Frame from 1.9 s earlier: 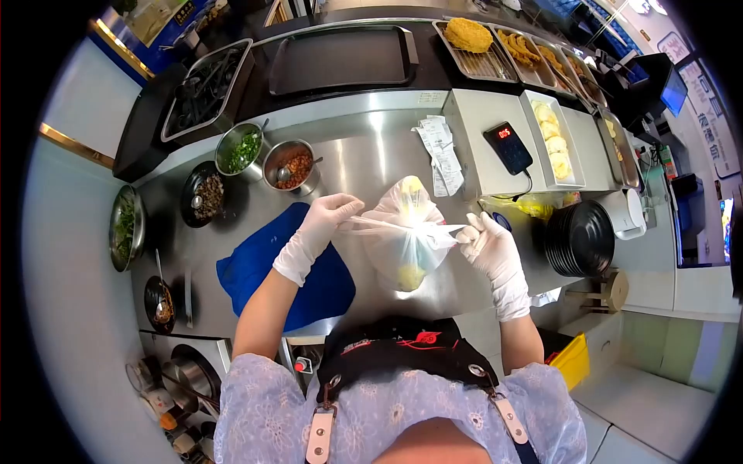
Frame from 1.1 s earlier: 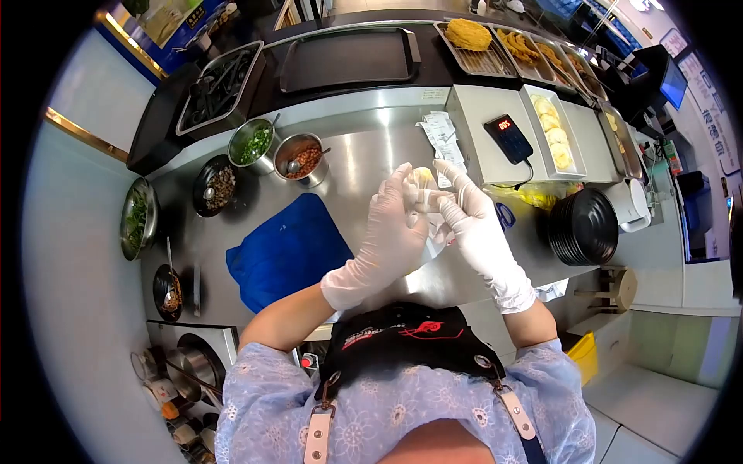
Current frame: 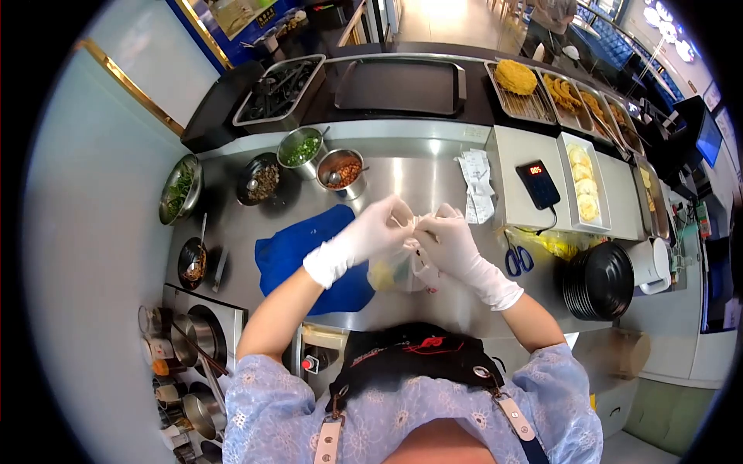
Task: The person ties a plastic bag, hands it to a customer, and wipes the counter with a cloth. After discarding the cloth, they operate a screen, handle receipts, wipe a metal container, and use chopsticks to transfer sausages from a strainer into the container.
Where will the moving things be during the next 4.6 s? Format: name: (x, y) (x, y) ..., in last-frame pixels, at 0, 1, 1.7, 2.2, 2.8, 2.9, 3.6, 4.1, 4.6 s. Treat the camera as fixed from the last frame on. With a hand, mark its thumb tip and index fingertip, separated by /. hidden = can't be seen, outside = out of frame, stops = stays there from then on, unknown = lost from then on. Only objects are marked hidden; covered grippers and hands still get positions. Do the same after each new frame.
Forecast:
white plastic takeaway bag: (404, 262) (416, 261) (408, 242) (395, 69) (399, 51) (401, 55) (401, 52) (389, 22) (389, 22)
left hand: (416, 233)/(412, 223) (406, 221)/(402, 219) (414, 173)/(416, 187) outside outside/(400, 1) (402, 3)/(402, 6) (398, 7)/(389, 8) (343, 15)/(334, 17) (307, 91)/(310, 93)
right hand: (422, 234)/(420, 225) (421, 232)/(421, 229) (409, 212)/(408, 206) (389, 20)/(394, 24) (393, 17)/(399, 20) (396, 24)/(399, 26) (406, 10)/(403, 11) (408, 5)/(411, 7) (446, 47)/(442, 53)

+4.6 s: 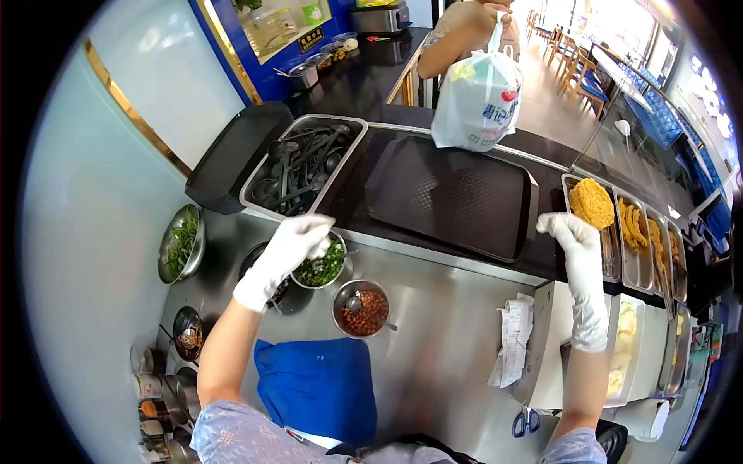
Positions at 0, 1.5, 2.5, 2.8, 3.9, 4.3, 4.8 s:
blue cleaning cloth: (318, 390) (318, 390) (322, 385) (311, 373) (295, 380) (244, 356) (359, 390)
left hand: (328, 228)/(333, 225) (277, 403)/(285, 401) (281, 424)/(276, 411) (257, 381)/(254, 379) (262, 378)/(258, 369) (221, 369)/(218, 361) (332, 419)/(330, 409)
right hand: (554, 222)/(543, 225) (430, 452)/(432, 445) (356, 362)/(364, 355) (339, 373)/(339, 368) (273, 370)/(265, 362) (230, 349)/(225, 351) (351, 387)/(339, 388)

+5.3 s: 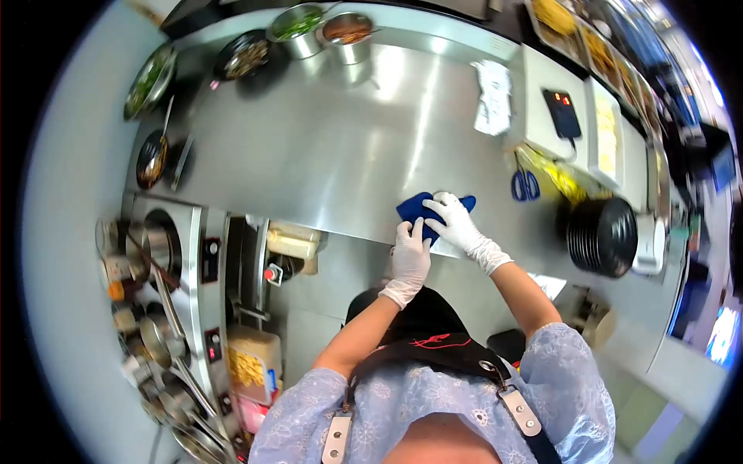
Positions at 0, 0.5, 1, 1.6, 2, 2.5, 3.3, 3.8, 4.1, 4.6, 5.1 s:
blue cleaning cloth: (423, 212) (450, 308) (486, 400) (506, 428) (516, 418) (531, 398) (516, 401) (425, 255) (429, 178) stops
left hand: (429, 243)/(421, 222) (457, 324)/(465, 309) (502, 420)/(510, 418) (525, 448)/(529, 445) (545, 437)/(545, 431) (553, 424)/(554, 421) (556, 433)/(553, 428) (571, 335)/(553, 315) (664, 288)/(667, 270) (674, 296)/(676, 291) (695, 258)/(693, 253)
right hand: (429, 223)/(427, 205) (475, 319)/(473, 312) (509, 422)/(508, 417) (526, 448)/(528, 444) (542, 440)/(543, 435) (551, 432)/(553, 429) (570, 425)/(567, 424) (568, 382)/(563, 381) (596, 361)/(590, 360) (666, 299)/(663, 295) (711, 241)/(709, 237)

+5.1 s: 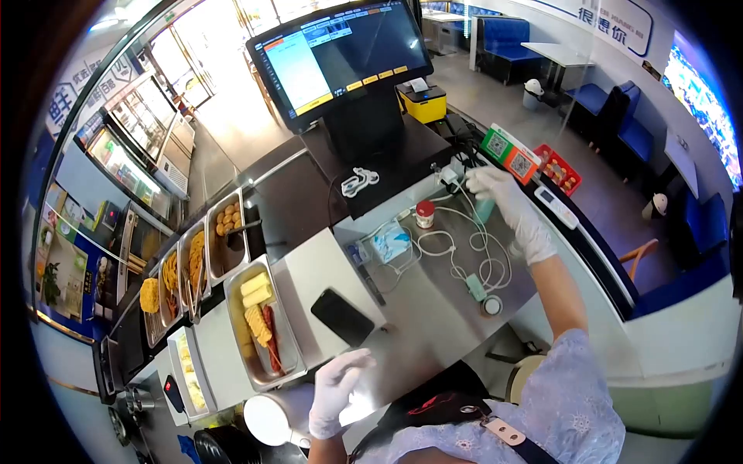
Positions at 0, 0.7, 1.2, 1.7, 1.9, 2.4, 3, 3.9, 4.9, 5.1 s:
white paper receipt: (418, 85) (427, 79) (422, 75) (427, 76) (428, 84) (327, 315) outside outside (159, 397) (149, 401)
left hand: (362, 371)/(366, 355) (333, 292)/(324, 292) (365, 211)/(360, 220) (341, 307)/(336, 302) (334, 345)/(330, 337) (327, 432)/(323, 415) outside outside (151, 383)/(151, 374) (138, 386)/(137, 377)
right hand: (479, 174)/(471, 177) (425, 77)/(427, 74) (419, 72)/(417, 66) (428, 76)/(431, 70) (427, 79)/(431, 74) (344, 306)/(319, 279) outside outside (164, 413)/(160, 404) (156, 417)/(151, 408)

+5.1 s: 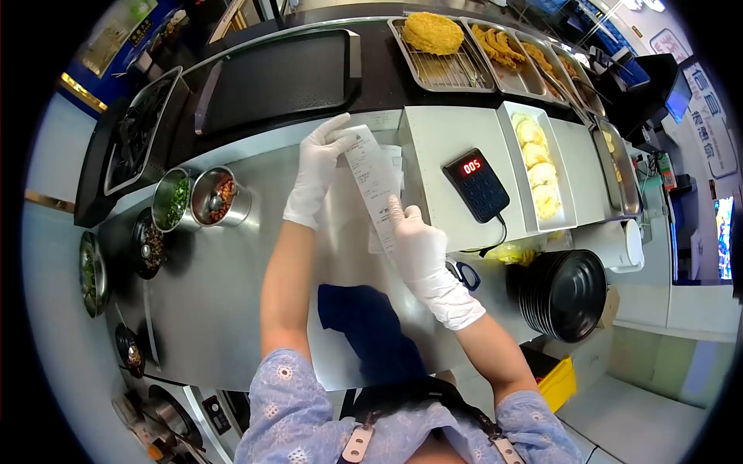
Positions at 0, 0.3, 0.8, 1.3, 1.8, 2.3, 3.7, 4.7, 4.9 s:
blue cleaning cloth: (371, 331) (371, 331) (371, 331) (371, 331) (389, 324) (391, 358) (244, 359) hidden hidden
white paper receipt: (374, 183) (379, 189) (383, 187) (387, 202) (387, 202) (387, 202) (387, 202) hidden hidden
left hand: (355, 136)/(352, 118) (363, 151)/(359, 135) (371, 151)/(368, 135) (330, 179)/(317, 161) (303, 369)/(299, 358) (363, 455)/(361, 449) outside outside outside
right hand: (401, 225)/(399, 198) (402, 223)/(402, 201) (399, 218)/(401, 199) (372, 288)/(373, 259) (377, 319)/(383, 292) (396, 373)/(389, 366) (237, 366)/(220, 345) outside outside

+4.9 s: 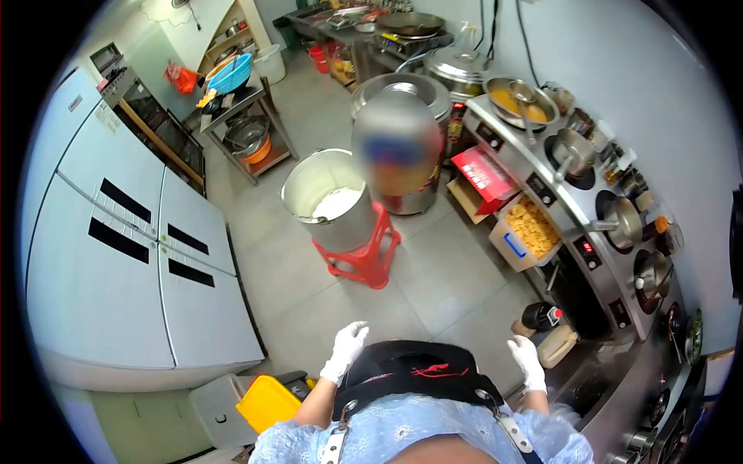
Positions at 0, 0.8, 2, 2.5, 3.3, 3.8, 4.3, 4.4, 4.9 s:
pair of long dark chopsticks: hidden hidden (233, 72) (233, 72) (233, 72) (241, 24) (301, 3) (311, 0) (321, 1)
left hand: (366, 330)/(364, 324) (219, 284)/(222, 283) (229, 121)/(231, 123) (268, 67)/(271, 69) (235, 69)/(228, 71) (236, 18)/(238, 20) outside outside (323, 1)/(324, 1)
right hand: (510, 343)/(516, 337) (234, 251)/(237, 244) (241, 114)/(247, 112) (278, 69)/(284, 68) (299, 50)/(301, 50) (288, 15)/(288, 15) (313, 2)/(314, 0) (317, 1)/outside outside

